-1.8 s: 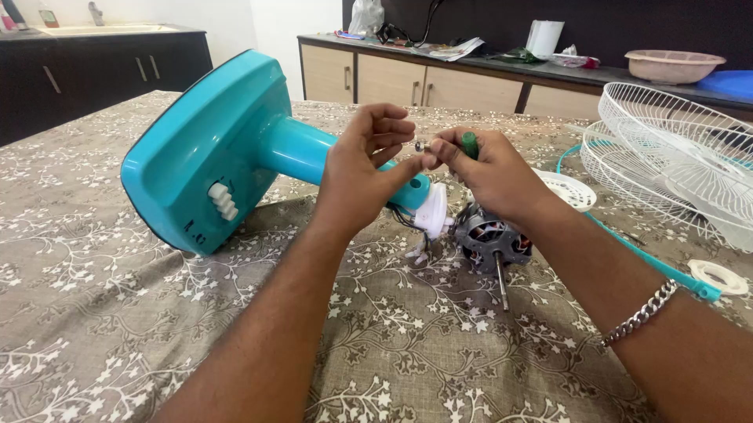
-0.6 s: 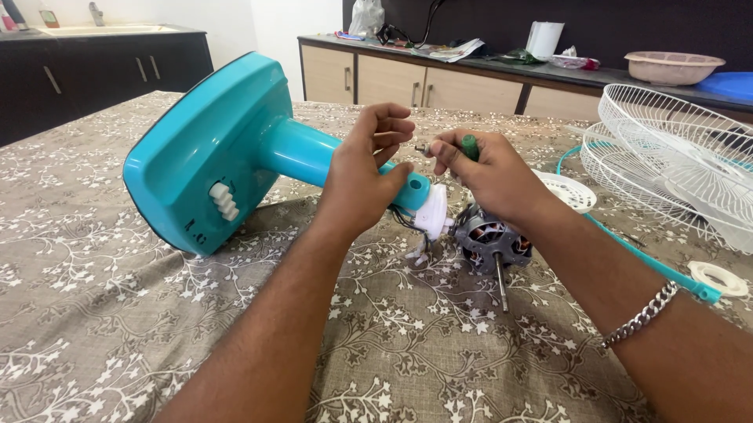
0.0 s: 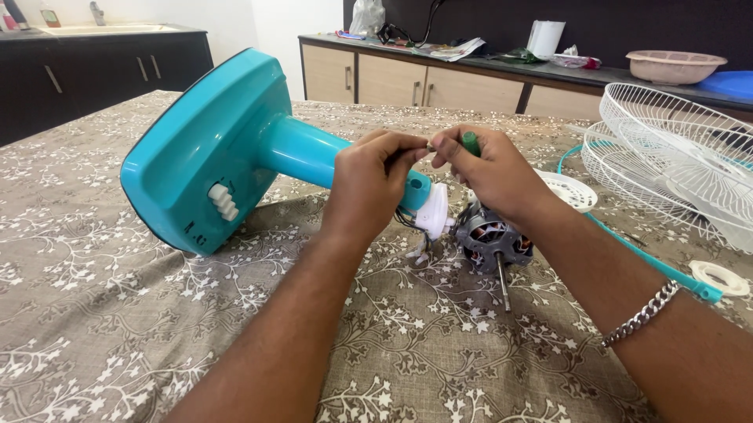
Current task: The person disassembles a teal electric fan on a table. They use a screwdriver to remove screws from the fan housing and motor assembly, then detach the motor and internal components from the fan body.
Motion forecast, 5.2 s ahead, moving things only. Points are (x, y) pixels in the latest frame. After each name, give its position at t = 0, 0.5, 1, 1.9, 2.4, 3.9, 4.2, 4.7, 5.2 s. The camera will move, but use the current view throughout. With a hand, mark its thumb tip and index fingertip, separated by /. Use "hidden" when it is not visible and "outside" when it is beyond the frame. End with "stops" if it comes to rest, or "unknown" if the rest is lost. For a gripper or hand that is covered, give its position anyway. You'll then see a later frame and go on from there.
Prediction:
green-handled screwdriver: (471, 146) (480, 134) (496, 136) (493, 137) (491, 138) (489, 140) (487, 142) (489, 140) (483, 145)
small metal bolt with nut: (428, 147) (441, 134) (440, 135) (440, 136) (434, 141) (439, 140) (436, 139) (431, 142) (437, 141)
left hand: (420, 150)/(423, 141) (425, 139)/(435, 129) (427, 143)/(431, 133) (428, 142)/(429, 136) (430, 147)/(413, 137) (427, 146)/(406, 131) stops
right hand: (440, 140)/(430, 149) (454, 136)/(448, 137) (448, 134)/(451, 122) (454, 130)/(440, 135) (450, 145)/(441, 132) (458, 160)/(435, 129) (449, 163)/(433, 129) (447, 149)/(438, 139) (442, 165)/(431, 131)

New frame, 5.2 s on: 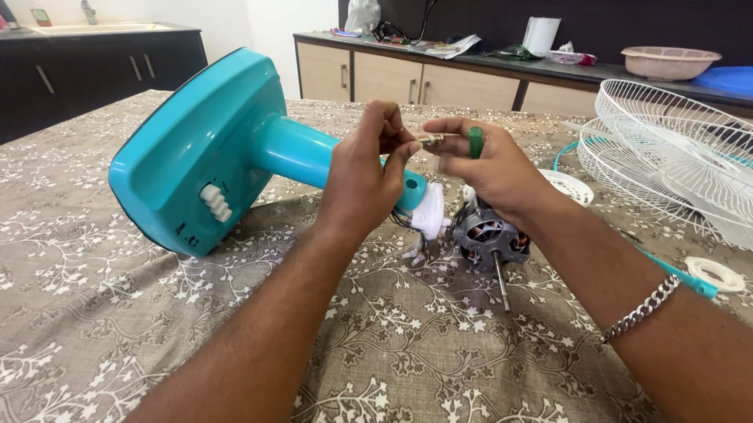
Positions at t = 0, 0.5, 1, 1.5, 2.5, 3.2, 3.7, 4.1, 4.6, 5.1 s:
green-handled screwdriver: (475, 143) (476, 138) (476, 141) (481, 139) (477, 144) (481, 143) (483, 141) (482, 142) (484, 143) (490, 138)
left hand: (414, 143)/(399, 124) (410, 142)/(397, 124) (409, 139)/(412, 129) (417, 139)/(407, 136) (409, 143)/(401, 148) (416, 158)/(406, 158) (419, 151)/(406, 159) (419, 152)/(408, 161) (417, 152)/(406, 163) (425, 147)/(417, 153)
right hand: (434, 164)/(423, 130) (439, 147)/(429, 134) (437, 139)/(426, 142) (435, 148)/(428, 140) (435, 161)/(428, 150) (439, 155)/(432, 145) (439, 156)/(432, 143) (437, 155)/(431, 146) (436, 156)/(429, 145) (442, 146)/(435, 134)

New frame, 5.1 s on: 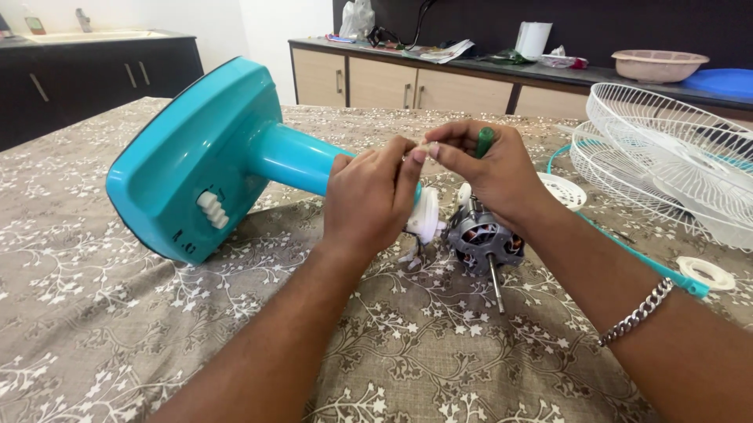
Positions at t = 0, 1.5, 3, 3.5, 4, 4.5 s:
teal fan base with stand: (228, 157) (227, 156) (218, 100) (215, 40) (204, 26) (225, 125)
fan motor assembly with white bracket: (484, 239) (479, 226) (484, 214) (477, 180) (494, 158) (475, 165)
green-handled screwdriver: (484, 143) (546, 205) (527, 172) (536, 172) (555, 155) (528, 174)
left hand: (419, 153)/(412, 159) (367, 158)/(361, 174) (394, 122)/(381, 124) (412, 85)/(401, 71) (399, 74)/(411, 40) (321, 89)/(338, 88)
right hand: (437, 152)/(429, 140) (513, 201)/(520, 216) (483, 178)/(487, 197) (495, 155)/(509, 139) (510, 137)/(543, 115) (472, 167)/(517, 128)

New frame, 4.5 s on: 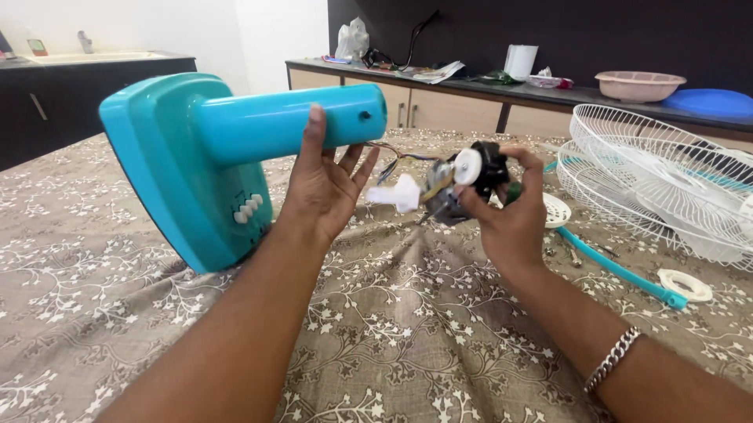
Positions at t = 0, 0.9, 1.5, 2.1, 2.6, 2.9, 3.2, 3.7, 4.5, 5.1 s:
teal fan base with stand: (224, 150) (239, 161) (240, 169) (249, 166) (248, 166) (249, 155) (246, 166) (252, 161) (257, 182) (260, 160)
fan motor assembly with white bracket: (462, 184) (465, 228) (465, 228) (475, 233) (473, 225) (478, 233) (472, 269) stops
green-handled screwdriver: (513, 193) (519, 238) (527, 242) (551, 253) (556, 243) (561, 238) (483, 175) (410, 175) (410, 180) (409, 206)
small white plastic knob: hidden hidden hidden hidden (387, 201) (389, 189) (386, 175) (379, 185) (381, 178) (390, 193)
left hand: (315, 115)/(331, 113) (332, 149)/(343, 162) (344, 173)/(333, 173) (337, 171)/(310, 187) (340, 178)/(318, 189) (334, 172)/(334, 175) (331, 183)/(346, 175) (325, 194)/(350, 179) (337, 190)/(336, 185) (339, 190)/(342, 181)
right hand: (459, 186)/(501, 149) (476, 259)/(512, 226) (501, 258)/(509, 225) (514, 271)/(503, 212) (523, 252)/(520, 217) (526, 264)/(521, 240) (444, 183)/(455, 194) (393, 189)/(381, 185) (382, 188)/(382, 169) (397, 213)/(385, 195)

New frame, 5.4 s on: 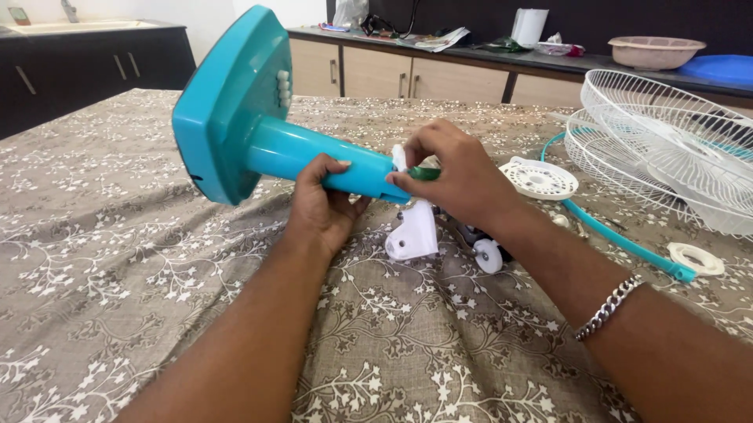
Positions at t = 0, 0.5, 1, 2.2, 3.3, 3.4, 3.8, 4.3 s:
teal fan base with stand: (258, 127) (258, 119) (256, 119) (258, 118) (271, 139) (271, 139) (283, 138) (247, 134)
fan motor assembly with white bracket: (482, 240) (482, 240) (482, 240) (482, 240) (482, 240) (482, 240) (482, 240) (490, 204)
green-handled screwdriver: (422, 174) (420, 172) (421, 171) (429, 182) (668, 170) (666, 196) (656, 217) (552, 228)
small white plastic knob: (399, 157) (401, 155) (398, 167) (410, 172) (633, 188) (628, 216) (627, 241) (627, 240)
left hand: (339, 165)/(343, 154) (347, 164)/(351, 145) (344, 164)/(352, 143) (345, 163)/(350, 151) (335, 155)/(328, 157) (332, 148)/(325, 155) (338, 150)/(343, 189) (436, 232)/(395, 209)
right hand: (391, 184)/(408, 156) (419, 182)/(401, 174) (395, 184)/(391, 170) (399, 190)/(395, 178) (624, 189)/(619, 188) (621, 214)/(620, 213) (611, 233)/(629, 231) (490, 249)/(540, 183)

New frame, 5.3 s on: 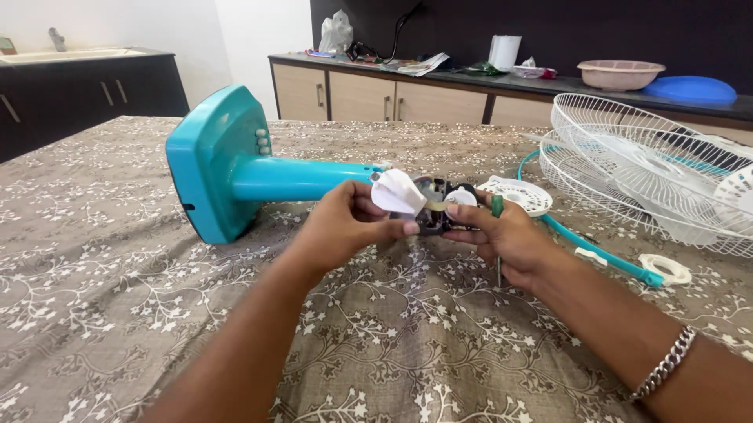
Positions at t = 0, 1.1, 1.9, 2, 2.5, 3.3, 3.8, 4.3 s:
fan motor assembly with white bracket: (432, 206) (409, 222) (401, 227) stops
green-handled screwdriver: (497, 214) (500, 166) (485, 190) (482, 190) (464, 191) (465, 191) (465, 195) (465, 198)
left hand: (413, 227)/(384, 201) (391, 209)/(380, 174) (392, 215)/(386, 182) (391, 215)/(388, 183) (396, 220)/(390, 187) (398, 216)/(392, 189) (401, 216)/(392, 188) (418, 232)/(398, 189)
right hand: (454, 211)/(453, 202) (534, 148)/(505, 167) (467, 197)/(470, 186) (462, 198)/(466, 185) (449, 203)/(462, 165) (462, 201)/(461, 167) (456, 206)/(457, 178) (454, 202)/(454, 177)

